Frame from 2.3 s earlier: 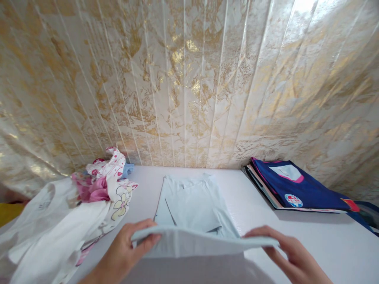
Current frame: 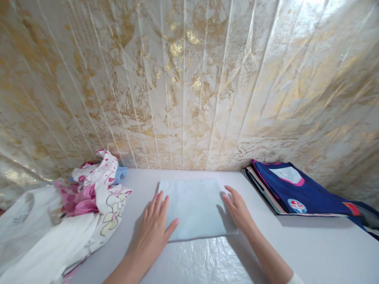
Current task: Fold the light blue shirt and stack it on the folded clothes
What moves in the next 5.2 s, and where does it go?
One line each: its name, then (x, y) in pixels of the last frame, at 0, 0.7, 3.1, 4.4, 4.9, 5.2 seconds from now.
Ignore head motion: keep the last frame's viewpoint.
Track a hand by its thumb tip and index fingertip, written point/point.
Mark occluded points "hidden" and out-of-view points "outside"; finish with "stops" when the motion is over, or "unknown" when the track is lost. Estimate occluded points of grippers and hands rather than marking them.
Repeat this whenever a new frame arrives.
light blue shirt: (193, 207) (195, 208) (197, 213) (198, 228) stops
left hand: (174, 218)/(169, 201) (173, 213)/(180, 201) (153, 207)/(153, 192) (225, 193)/(225, 194) (225, 191)/(226, 186) (223, 190)/(226, 186)
right hand: (223, 197)/(222, 189) (236, 227)/(226, 210) (229, 195)/(221, 189) (241, 221)/(234, 208) (240, 210)/(238, 206) (228, 195)/(225, 188)

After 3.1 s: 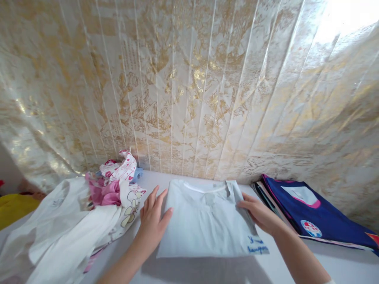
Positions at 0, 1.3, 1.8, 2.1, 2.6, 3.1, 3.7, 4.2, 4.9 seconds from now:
light blue shirt: (206, 219) (205, 235) stops
left hand: (167, 206)/(167, 193) (234, 204)/(234, 205) (234, 201)/(235, 197) (233, 201)/(236, 197) (234, 198)/(235, 196) (234, 200)/(236, 198) (233, 201)/(238, 203) (235, 206)/(238, 204) (235, 203)/(244, 197)
right hand: (238, 205)/(231, 199) (249, 234)/(242, 220) (249, 222)/(247, 219) (238, 206)/(234, 199) (237, 202)/(231, 196) (235, 204)/(234, 199) (252, 239)/(252, 245) (249, 237)/(255, 248) (244, 227)/(234, 213)

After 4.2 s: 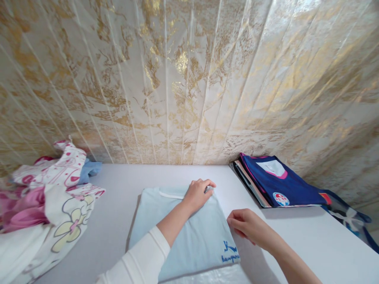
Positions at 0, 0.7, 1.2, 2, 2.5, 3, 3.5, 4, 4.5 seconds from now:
left hand: (212, 191)/(216, 189) (212, 189)/(221, 181) (141, 271)/(145, 235) (134, 243)/(130, 247) (134, 233)/(132, 242) (135, 234)/(129, 241) (131, 235)/(134, 228) (131, 223)/(139, 221) (180, 234)/(182, 209)
right hand: (227, 221)/(232, 231) (221, 214)/(211, 200) (192, 212)/(189, 193) (144, 190)/(145, 192) (144, 188)/(146, 191) (146, 189)/(146, 191) (161, 209)/(154, 199) (227, 217)/(221, 209) (224, 224)/(217, 211)

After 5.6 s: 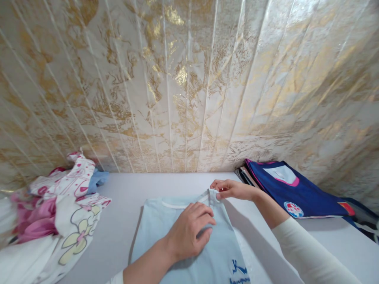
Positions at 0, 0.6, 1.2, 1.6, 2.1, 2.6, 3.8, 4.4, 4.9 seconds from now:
left hand: (210, 229)/(216, 227) (210, 237)/(220, 235) (212, 237)/(219, 220) (215, 195)/(217, 190) (221, 197)/(217, 192) (220, 197)/(215, 194) (199, 220)/(205, 205) (177, 263)/(177, 225) (139, 279)/(142, 241)
right hand: (215, 199)/(218, 199) (211, 201)/(217, 202) (219, 200)/(214, 194) (229, 229)/(229, 221) (229, 244)/(226, 230) (230, 232)/(236, 246) (224, 246)/(222, 218) (199, 233)/(206, 210) (150, 199)/(150, 197)

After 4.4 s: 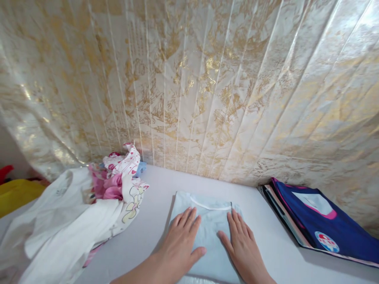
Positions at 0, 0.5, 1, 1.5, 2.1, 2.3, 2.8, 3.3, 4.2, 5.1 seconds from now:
left hand: (202, 252)/(203, 220) (170, 254)/(175, 224) (173, 260)/(175, 225) (163, 259)/(168, 246) (162, 261)/(160, 262) (159, 259)/(163, 253) (164, 261)/(159, 268) (165, 254)/(157, 269) (194, 240)/(192, 215) (243, 236)/(245, 218)
right hand: (220, 234)/(227, 216) (181, 192)/(181, 191) (182, 192)/(181, 194) (185, 193)/(178, 192) (172, 233)/(176, 212) (172, 232)/(177, 210) (172, 232)/(179, 210) (171, 233)/(179, 210) (259, 224)/(250, 211) (253, 241)/(245, 224)

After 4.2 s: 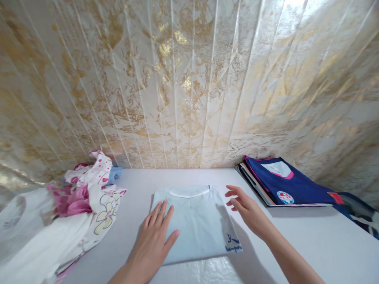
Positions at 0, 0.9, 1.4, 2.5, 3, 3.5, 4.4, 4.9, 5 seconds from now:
light blue shirt: (191, 222) (191, 222) (191, 222) (191, 222) (191, 222) (184, 226) stops
left hand: (177, 229)/(174, 207) (220, 213)/(223, 197) (219, 212)/(220, 198) (218, 216)/(227, 204) (174, 219)/(175, 200) (162, 190)/(160, 188) (156, 191)/(154, 189) (159, 189)/(157, 188) (158, 191)/(159, 188)
right hand: (232, 199)/(225, 190) (229, 215)/(223, 202) (229, 218)/(222, 205) (210, 212)/(209, 196) (209, 217)/(211, 200) (209, 217)/(212, 201) (188, 198)/(184, 188) (161, 191)/(161, 191) (161, 190)/(161, 191)

